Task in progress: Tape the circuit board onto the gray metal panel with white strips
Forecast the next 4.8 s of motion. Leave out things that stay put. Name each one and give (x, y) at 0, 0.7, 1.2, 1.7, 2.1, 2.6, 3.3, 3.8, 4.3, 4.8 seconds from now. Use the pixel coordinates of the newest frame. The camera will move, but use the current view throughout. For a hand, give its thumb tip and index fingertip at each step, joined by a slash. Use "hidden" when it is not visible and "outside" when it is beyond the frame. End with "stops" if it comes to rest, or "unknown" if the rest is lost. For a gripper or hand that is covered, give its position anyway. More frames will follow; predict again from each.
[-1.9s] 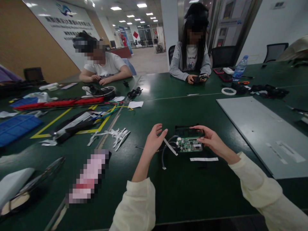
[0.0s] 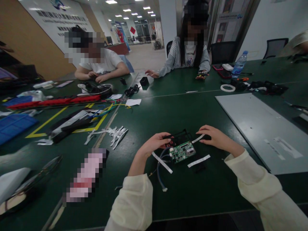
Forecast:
green circuit board in black bracket with cables: (182, 151) (184, 152) (185, 154) (185, 154) (185, 154) (185, 154) (187, 157) (187, 157) (183, 151) (180, 146)
white tape strip: (198, 139) (191, 127) (186, 133) (185, 137) (186, 136) (186, 134) (188, 135) (188, 135) (184, 130) (182, 127)
white tape strip: (199, 161) (200, 163) (202, 166) (202, 166) (203, 166) (203, 166) (205, 172) (205, 172) (199, 162) (193, 156)
left hand: (173, 141)/(174, 138) (174, 142)/(176, 140) (175, 143)/(178, 141) (175, 143)/(177, 141) (175, 143)/(178, 140) (175, 143)/(178, 140) (177, 145)/(181, 142) (177, 145)/(181, 142) (172, 140)/(175, 136) (169, 137)/(171, 133)
right hand: (202, 142)/(196, 135) (202, 129)/(198, 127) (195, 136)/(190, 134) (192, 137)/(192, 136) (192, 137)/(194, 138) (192, 135)/(194, 138) (190, 138)/(188, 136) (190, 138)/(188, 136) (194, 136)/(188, 136) (197, 153)/(191, 148)

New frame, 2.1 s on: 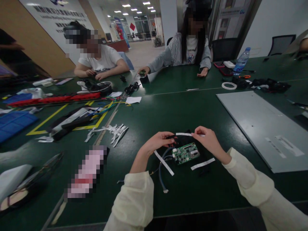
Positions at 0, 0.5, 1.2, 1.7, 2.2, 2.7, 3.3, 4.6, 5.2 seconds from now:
green circuit board in black bracket with cables: (185, 152) (186, 152) (188, 155) (188, 155) (183, 149) (180, 143) (179, 142) (176, 132) (176, 134)
gray metal panel: (263, 127) (263, 127) (263, 127) (263, 127) (263, 127) (263, 127) (263, 127) (254, 127) (220, 134)
white tape strip: (186, 134) (186, 131) (188, 132) (188, 133) (185, 128) (183, 125) (181, 122) (176, 114) (176, 115)
white tape strip: (203, 164) (203, 164) (205, 169) (205, 169) (200, 160) (194, 154) (197, 149) (196, 136) (197, 139)
white tape strip: (164, 163) (164, 163) (165, 164) (165, 164) (163, 159) (164, 157) (164, 156) (161, 150) (161, 150)
left hand: (176, 141)/(178, 138) (176, 141)/(178, 138) (178, 143)/(181, 140) (177, 142)/(181, 139) (172, 138)/(175, 133) (170, 135)/(171, 130) (168, 134)/(169, 128) (163, 129)/(163, 123) (163, 129)/(163, 123)
right hand: (193, 134)/(195, 136) (193, 133)/(194, 136) (191, 136)/(188, 134) (190, 135)/(188, 134) (195, 133)/(189, 134) (197, 150)/(191, 145) (232, 118)/(239, 112) (229, 122)/(235, 118) (203, 145)/(202, 131)

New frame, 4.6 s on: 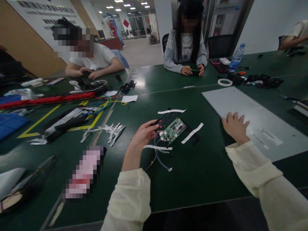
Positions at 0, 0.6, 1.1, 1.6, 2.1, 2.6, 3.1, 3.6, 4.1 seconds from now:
green circuit board in black bracket with cables: (173, 130) (173, 131) (173, 133) (178, 136) (184, 139) (187, 137) (187, 136) (190, 135) (190, 135)
gray metal panel: (248, 122) (215, 129) (200, 132) (196, 141) stops
white tape strip: (172, 111) (172, 112) (174, 112) (181, 118) (188, 121) (191, 122) (192, 124) (195, 125) (195, 125)
white tape strip: (193, 133) (193, 135) (195, 137) (198, 144) (201, 149) stops
white tape strip: (158, 148) (158, 148) (158, 150) (162, 151) (167, 149) (170, 148) (172, 147) (166, 138) (166, 138)
left hand: (159, 127)/(159, 121) (159, 127)/(160, 121) (160, 128)/(160, 121) (167, 130)/(167, 124) (174, 131)/(175, 124) (174, 127)/(180, 125) (175, 124)/(181, 124) (189, 127)/(189, 121) (192, 130)/(188, 118)
right hand: (225, 118)/(230, 114) (199, 141)/(199, 127) (201, 162)/(193, 146) (206, 153)/(195, 146) (213, 135)/(202, 131) (210, 136)/(203, 132) (208, 140)/(202, 134) (212, 138)/(207, 132) (204, 131)/(199, 127)

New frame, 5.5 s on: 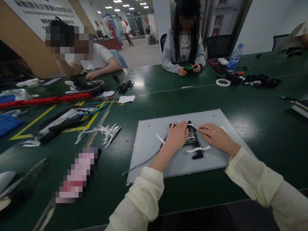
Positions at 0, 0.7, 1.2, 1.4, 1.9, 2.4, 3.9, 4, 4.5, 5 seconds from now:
white tape strip: (198, 149) (198, 149) (198, 149) (198, 149) (198, 148) (202, 142) (199, 147) (199, 147) (197, 148) (192, 150)
white tape strip: (161, 139) (161, 139) (161, 139) (161, 139) (161, 139) (161, 139) (161, 139) (161, 139) (161, 139) (166, 144)
left hand: (188, 130)/(189, 123) (190, 130)/(190, 125) (192, 133)/(191, 126) (191, 132)/(190, 125) (186, 131)/(188, 126) (201, 143)/(196, 152) (193, 149)/(190, 151) (192, 149)/(188, 152) (184, 147)/(180, 153) (159, 132)/(158, 133)
right hand: (204, 134)/(197, 132) (205, 134)/(199, 132) (204, 133)/(199, 131) (205, 134)/(202, 134) (207, 147)/(204, 146) (209, 141)/(205, 139) (205, 146)/(212, 148) (207, 146)/(213, 147) (209, 143)/(213, 145) (198, 158)/(187, 147)

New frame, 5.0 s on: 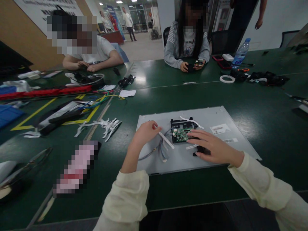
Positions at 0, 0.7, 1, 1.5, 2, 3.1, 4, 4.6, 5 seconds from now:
white tape strip: (166, 139) (167, 138) (163, 138) (165, 154) (175, 146) (178, 137) (176, 129) (165, 142) (164, 138)
left hand: (160, 128)/(158, 129) (160, 130)/(161, 130) (156, 130)/(155, 129) (157, 133)/(154, 129) (169, 132)/(168, 131) (179, 133)/(178, 131) (175, 123)/(174, 122) (164, 136)/(166, 132) (162, 132)/(163, 132)
right hand: (199, 154)/(188, 143) (197, 155)/(187, 143) (196, 154)/(185, 141) (197, 146)/(188, 133) (173, 144)/(168, 137) (179, 139)/(175, 142) (180, 136)/(174, 137) (182, 138)/(177, 128) (170, 164)/(163, 149)

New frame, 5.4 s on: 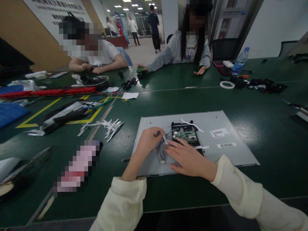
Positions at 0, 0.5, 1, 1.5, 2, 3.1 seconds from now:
left hand: (162, 134)/(164, 134) (161, 130)/(160, 125) (157, 132)/(158, 124) (167, 147)/(167, 135) (158, 128)/(160, 121) (153, 129)/(157, 128)
right hand: (170, 167)/(164, 152) (170, 171)/(165, 159) (174, 181)/(166, 165) (173, 182)/(165, 164) (165, 182)/(153, 172) (161, 177)/(150, 166)

